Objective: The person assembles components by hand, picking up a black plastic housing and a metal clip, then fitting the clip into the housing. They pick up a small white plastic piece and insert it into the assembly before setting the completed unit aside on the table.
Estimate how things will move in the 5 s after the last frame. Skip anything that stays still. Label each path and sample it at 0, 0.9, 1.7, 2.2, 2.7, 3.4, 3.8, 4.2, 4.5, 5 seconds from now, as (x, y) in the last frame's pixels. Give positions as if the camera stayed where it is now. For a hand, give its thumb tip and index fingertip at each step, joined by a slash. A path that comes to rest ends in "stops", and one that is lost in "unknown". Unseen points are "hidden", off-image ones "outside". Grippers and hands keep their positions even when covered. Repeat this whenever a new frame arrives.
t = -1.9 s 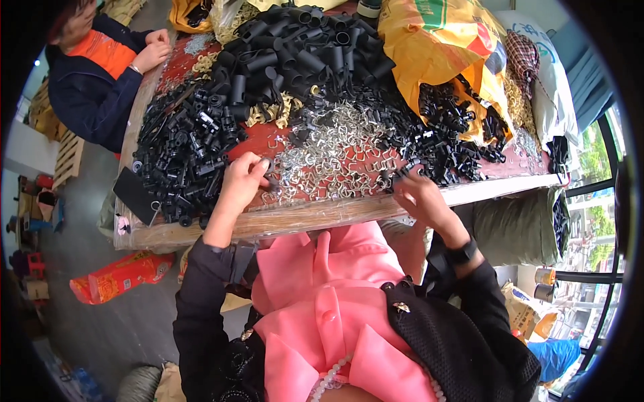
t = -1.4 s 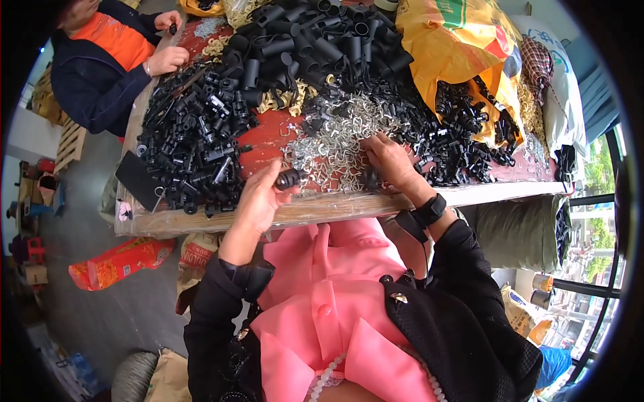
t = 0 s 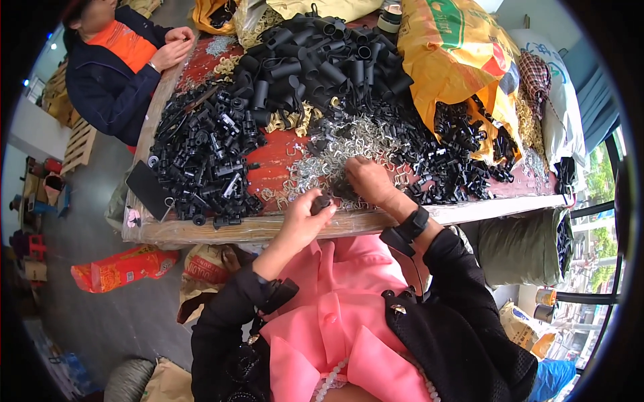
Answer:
black plastic housing: (321, 204) (326, 192) (328, 192) (331, 194) (317, 182) (335, 191) (341, 201) (345, 204) (341, 196) (336, 191)
left hand: (333, 208)/(331, 203) (341, 193)/(336, 191) (341, 190)/(337, 190) (343, 194)/(339, 194) (334, 181)/(334, 184) (331, 187)/(342, 180) (330, 195)/(343, 188) (339, 210)/(348, 200) (333, 199)/(344, 195) (326, 196)/(334, 193)
right hand: (352, 172)/(353, 168) (348, 189)/(345, 196) (352, 186)/(347, 192) (354, 192)/(349, 200) (361, 179)/(366, 176) (353, 200)/(356, 194) (352, 206)/(348, 199) (351, 217)/(354, 210) (355, 201)/(357, 192) (398, 167)/(402, 163)

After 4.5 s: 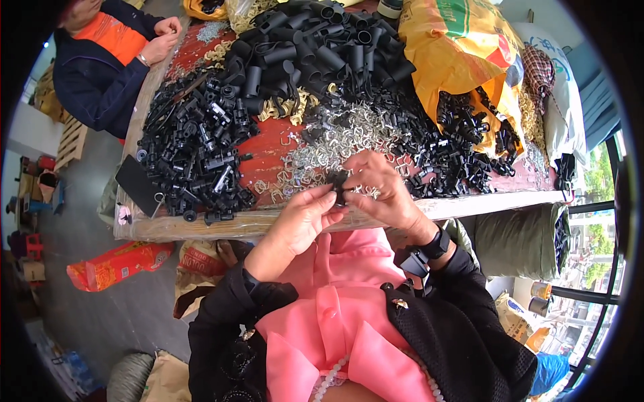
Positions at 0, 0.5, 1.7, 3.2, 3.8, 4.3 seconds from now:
black plastic housing: (338, 189) (332, 184) (337, 174) (337, 184) (331, 183) (334, 189)
silver metal clip: hidden hidden (352, 173) (344, 186) (338, 188) (335, 193)
left hand: (330, 193)/(341, 188) (322, 189)/(330, 185) (326, 181)/(335, 175) (325, 195)/(334, 184) (318, 196)/(330, 182) (318, 197)/(336, 189)
right hand: (353, 194)/(355, 186) (397, 157)/(401, 152) (358, 166)/(356, 173) (351, 191)/(352, 189) (348, 194)/(353, 191) (355, 196)/(357, 197)

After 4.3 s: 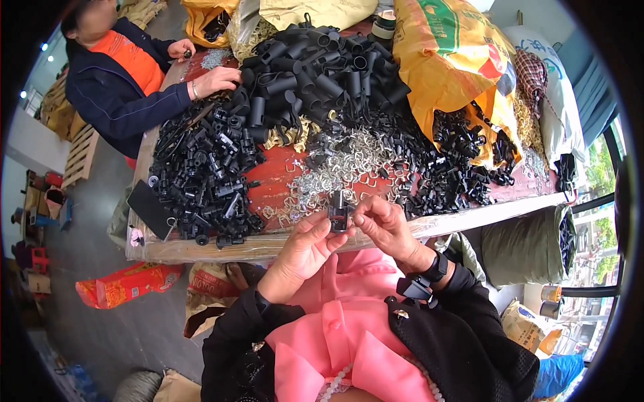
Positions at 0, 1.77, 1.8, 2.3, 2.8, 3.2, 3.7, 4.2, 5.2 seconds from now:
black plastic housing: (338, 212) (295, 213) (293, 211) (312, 202) (321, 207) (321, 214) (312, 212) (304, 210) (317, 205)
silver metal clip: (339, 216) (296, 218) (294, 216) (312, 206) hidden hidden hidden hidden hidden
small brass piece: hidden hidden hidden (335, 194) (330, 205) (323, 225) (311, 219) (304, 217) (320, 216)
small black plastic lever: hidden hidden hidden hidden hidden hidden hidden (320, 161) (322, 207)
left hand: (323, 220)/(339, 212) (289, 223)/(290, 216) (287, 222)/(289, 215) (303, 214)/(305, 208) (312, 219)/(313, 213) (312, 224)/(315, 219) (305, 220)/(313, 216) (299, 221)/(303, 215) (310, 215)/(314, 207)
right hand: (358, 218)/(359, 218) (306, 159)/(310, 146) (306, 159)/(310, 147) (336, 184)/(335, 182) (338, 194)/(336, 202) (326, 217)/(331, 213) (327, 176)/(329, 167) (324, 167)/(325, 155) (328, 209)/(323, 203)

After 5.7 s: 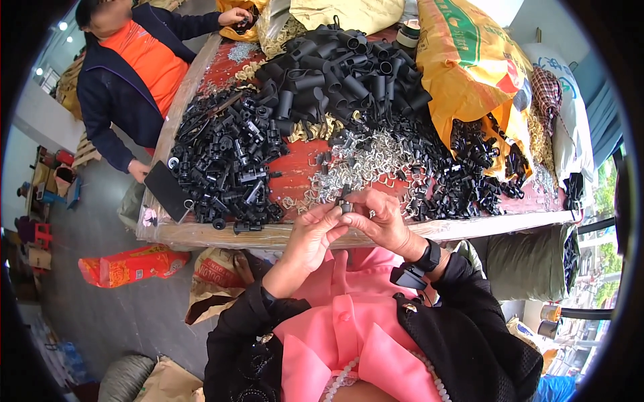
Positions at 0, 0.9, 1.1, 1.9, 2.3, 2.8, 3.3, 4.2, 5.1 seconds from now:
black plastic housing: (344, 201) (331, 204) (332, 206) (332, 196) (330, 214) (332, 222) (337, 209) hidden hidden
black plastic sleeve with strap: hidden hidden (365, 104) (362, 197) (354, 219) (355, 222) (356, 213) (356, 223) (391, 239)
small brass piece: (344, 210) (328, 213) (329, 215) (323, 201) (329, 217) hidden hidden hidden hidden
left hand: (333, 211)/(341, 207) (320, 209)/(327, 206) (321, 212)/(326, 205) (316, 201)/(322, 192) (332, 217)/(334, 207) (336, 223)/(339, 214) (335, 207)/(338, 198) (320, 187)/(331, 188) (338, 203)/(332, 189)
right hand: (346, 219)/(350, 204) (356, 101)/(364, 84) (360, 106)/(366, 90) (361, 186)/(353, 185) (343, 211)/(340, 211) (345, 202)/(341, 210) (352, 182)/(340, 192) (381, 207)/(340, 200) (394, 236)/(376, 234)

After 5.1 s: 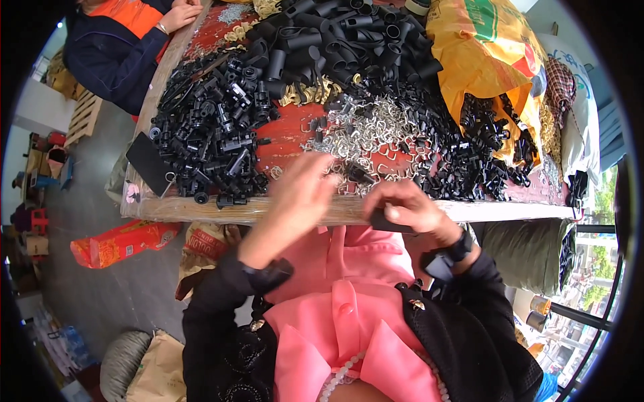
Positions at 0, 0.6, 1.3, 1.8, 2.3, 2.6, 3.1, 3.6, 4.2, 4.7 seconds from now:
black plastic housing: hidden hidden (330, 170) (341, 163) (351, 157) (330, 147) (337, 163) (338, 165) (333, 166) (351, 174)
left hand: (331, 177)/(325, 160) (274, 183)/(275, 174) (337, 176)/(341, 168) (345, 164)/(347, 158) (338, 161)/(340, 155) (342, 154)/(338, 148) (355, 164)/(352, 159) (358, 168)/(356, 167) (350, 168)/(351, 172) (337, 171)/(354, 166)
right hand: (395, 219)/(373, 213) (428, 241)/(426, 226) (377, 151)/(375, 147) (383, 156)/(382, 153) (362, 158)/(358, 153) (366, 151)/(366, 142) (365, 158)/(361, 153) (368, 164)/(362, 160) (362, 179)/(367, 174) (363, 185)/(365, 178)

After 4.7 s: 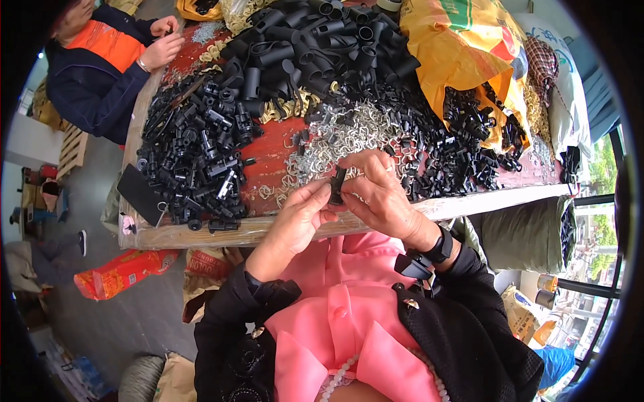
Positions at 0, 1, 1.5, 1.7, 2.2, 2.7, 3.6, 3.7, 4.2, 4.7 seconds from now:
black plastic housing: (337, 187) (321, 183) (320, 178) (324, 175) (326, 176) (331, 183) (332, 191) (328, 193) (298, 185) (300, 178)
silver metal clip: hidden hidden (373, 136) (365, 154) (340, 180) (335, 187) (335, 197) (329, 196) (299, 190) (302, 183)
left hand: (323, 186)/(340, 178) (312, 188)/(322, 185) (310, 185)/(319, 182) (314, 181)/(322, 179) (316, 184)/(323, 176) (319, 190)/(330, 181) (323, 199)/(334, 193) (320, 199)/(329, 193) (290, 192)/(297, 188) (293, 187)/(297, 185)
right hand: (350, 197)/(351, 190) (362, 157)/(360, 149) (370, 141)/(372, 140) (368, 151)/(365, 155) (348, 181)/(346, 182) (345, 185)/(347, 186) (341, 201)/(346, 198) (336, 196)/(339, 193) (307, 131)/(302, 113) (324, 140)/(326, 122)

